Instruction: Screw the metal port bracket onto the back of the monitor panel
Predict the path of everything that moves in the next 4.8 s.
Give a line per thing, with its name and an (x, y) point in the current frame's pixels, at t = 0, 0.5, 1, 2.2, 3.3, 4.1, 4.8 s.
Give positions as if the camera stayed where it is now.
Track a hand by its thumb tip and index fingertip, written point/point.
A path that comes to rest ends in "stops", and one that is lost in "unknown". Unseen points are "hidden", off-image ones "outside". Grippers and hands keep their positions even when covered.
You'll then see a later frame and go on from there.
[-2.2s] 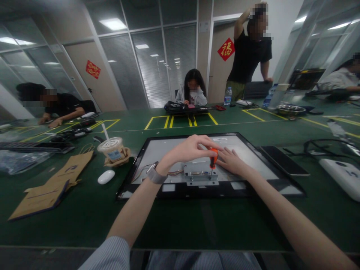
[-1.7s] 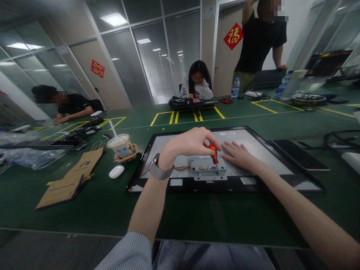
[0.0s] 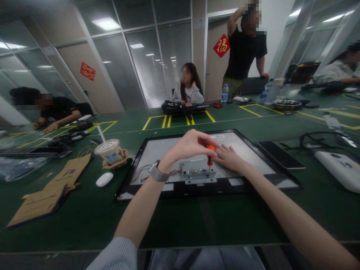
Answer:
left hand: (218, 157)/(220, 149) (218, 152)/(220, 149) (218, 150)/(221, 147) (217, 151)/(223, 147) (220, 147)/(216, 152) (211, 141)/(216, 148) (213, 141)/(216, 149)

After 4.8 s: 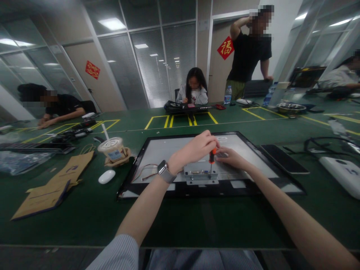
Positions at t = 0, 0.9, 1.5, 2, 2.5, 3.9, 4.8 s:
left hand: (216, 142)/(219, 150) (223, 146)/(227, 152) (221, 144)/(220, 150) (223, 145)/(222, 151) (219, 143)/(222, 149) (214, 143)/(212, 152) (224, 154)/(227, 154)

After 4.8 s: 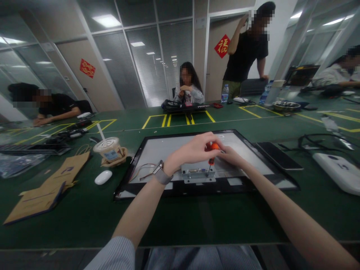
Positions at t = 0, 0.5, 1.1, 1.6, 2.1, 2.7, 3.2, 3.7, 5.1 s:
orange-handled screwdriver: (212, 160) (210, 159) (208, 155) (209, 156) (206, 154) (207, 155) (206, 157) (207, 157) (210, 158)
left hand: (220, 152)/(223, 152) (220, 150)/(228, 152) (217, 145)/(220, 143) (215, 143)/(223, 143) (208, 141)/(219, 135) (212, 143)/(223, 142) (216, 145)/(216, 144) (213, 146)/(211, 143) (217, 142)/(222, 145)

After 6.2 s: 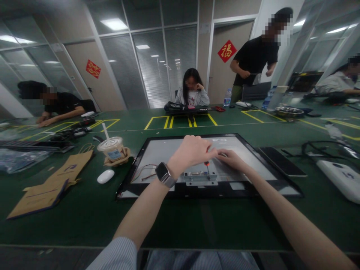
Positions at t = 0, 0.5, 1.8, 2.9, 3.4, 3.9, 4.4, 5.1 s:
orange-handled screwdriver: (206, 162) (214, 163) (214, 163) (212, 160) (211, 161) (216, 162) (215, 159) (214, 162)
left hand: (216, 149)/(205, 154) (225, 158)/(230, 159) (226, 158)/(227, 157) (223, 154)/(215, 154) (218, 153)/(208, 153) (224, 154)/(222, 154) (223, 156)/(224, 155) (219, 159)/(222, 157)

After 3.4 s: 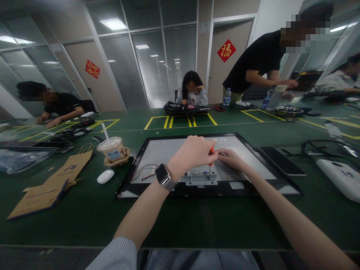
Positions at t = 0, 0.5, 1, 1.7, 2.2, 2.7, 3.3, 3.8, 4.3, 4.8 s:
left hand: (217, 153)/(208, 153) (224, 153)/(221, 154) (222, 156)/(223, 154) (218, 159)/(221, 157) (223, 159)/(227, 156) (220, 161)/(231, 155) (216, 159)/(228, 155) (221, 163)/(220, 161) (216, 163)/(228, 157) (216, 162)/(222, 157)

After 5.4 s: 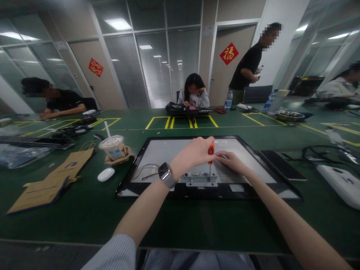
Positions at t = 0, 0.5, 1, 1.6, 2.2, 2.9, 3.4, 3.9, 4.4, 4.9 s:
orange-handled screwdriver: (210, 160) (208, 156) (190, 153) (187, 163) (188, 165) (187, 163) (188, 163) (186, 163) (186, 163) (193, 162)
left hand: (218, 157)/(211, 151) (211, 151)/(207, 148) (195, 145)/(186, 136) (191, 157)/(185, 148) (194, 159)/(188, 149) (185, 149)/(190, 146) (189, 152)/(192, 150) (188, 151)/(190, 148) (186, 150)/(189, 148) (192, 157)/(197, 144)

